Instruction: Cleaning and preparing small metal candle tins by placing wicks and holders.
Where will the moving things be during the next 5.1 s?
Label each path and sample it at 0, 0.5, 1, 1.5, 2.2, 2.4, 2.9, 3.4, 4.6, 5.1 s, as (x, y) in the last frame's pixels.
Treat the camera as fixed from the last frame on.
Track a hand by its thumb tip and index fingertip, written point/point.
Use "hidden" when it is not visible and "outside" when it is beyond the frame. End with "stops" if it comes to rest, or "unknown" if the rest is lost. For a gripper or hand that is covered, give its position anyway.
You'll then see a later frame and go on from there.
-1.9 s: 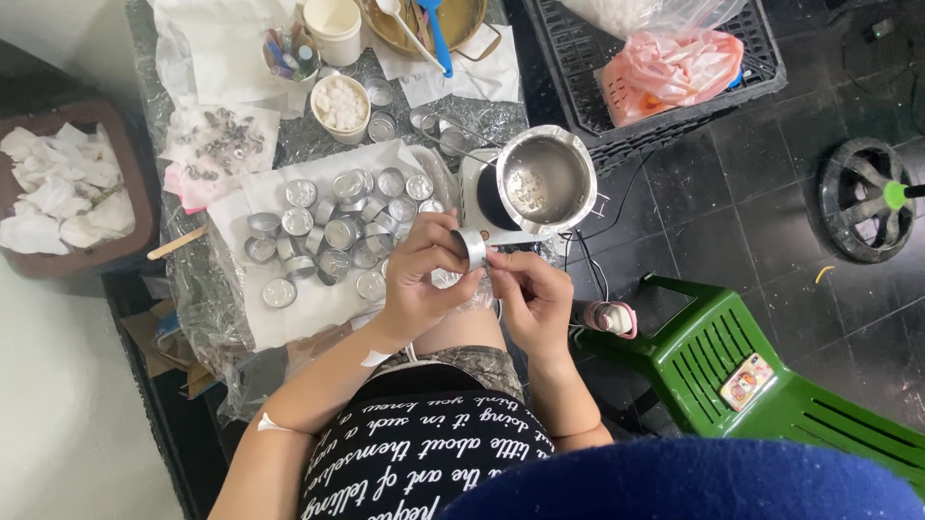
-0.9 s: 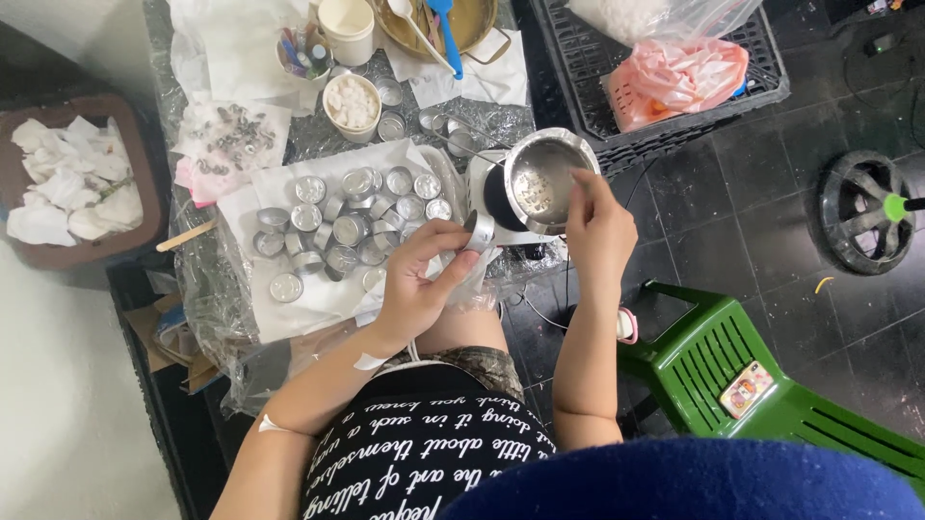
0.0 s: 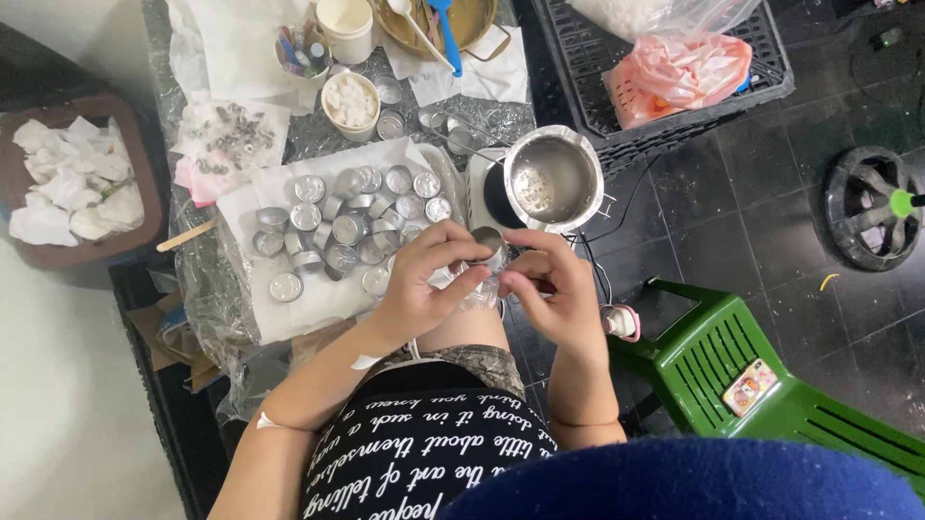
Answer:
small silver tealight tin: (487, 244) (491, 272) (492, 282) (495, 277) (515, 263) (518, 261) (524, 242) (540, 229) (520, 203) (510, 203)
left hand: (486, 269)/(484, 249) (492, 294)/(498, 268) (496, 303)/(499, 281) (494, 295)/(502, 274) (519, 283)/(525, 267) (516, 279)/(526, 260) (521, 260)/(531, 242) (538, 248)/(547, 225) (494, 206)/(513, 201) (488, 198)/(498, 199)
right hand: (508, 269)/(515, 236) (512, 284)/(513, 255) (517, 290)/(518, 276) (518, 289)/(518, 271) (539, 270)/(543, 269) (542, 274)/(540, 261) (551, 243)/(549, 241) (558, 246)/(562, 224) (585, 183)/(588, 168) (601, 199)/(585, 167)

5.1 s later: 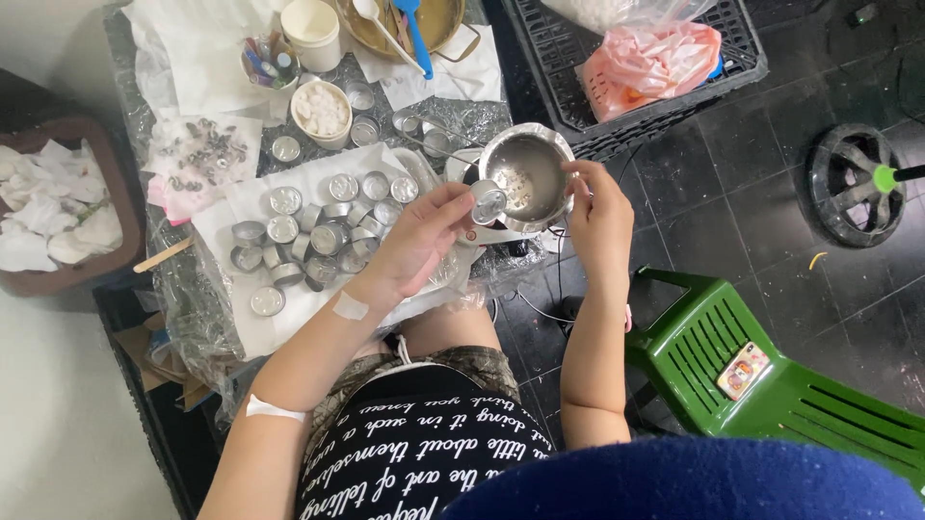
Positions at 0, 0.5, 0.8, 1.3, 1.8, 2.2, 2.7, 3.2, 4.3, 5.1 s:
small silver tealight tin: (487, 202) (491, 201) (489, 194) (499, 211) (510, 214) (504, 207) (513, 205) (517, 199) (515, 180) (509, 185)
left hand: (464, 198)/(476, 199) (467, 206)/(479, 199) (464, 196)/(486, 196) (480, 225)/(492, 218) (499, 237)/(503, 233) (490, 228)/(496, 216) (499, 226)/(497, 224) (508, 221)/(508, 219) (516, 207)/(512, 205) (499, 211)/(504, 196)
right hand: (580, 192)/(562, 161) (560, 186)/(569, 170) (515, 233)/(517, 225) (517, 236)/(518, 232) (525, 235)/(525, 232) (531, 232)/(529, 228) (530, 232)/(528, 229) (523, 224)/(524, 222) (524, 213)/(527, 207) (529, 206)/(547, 213)

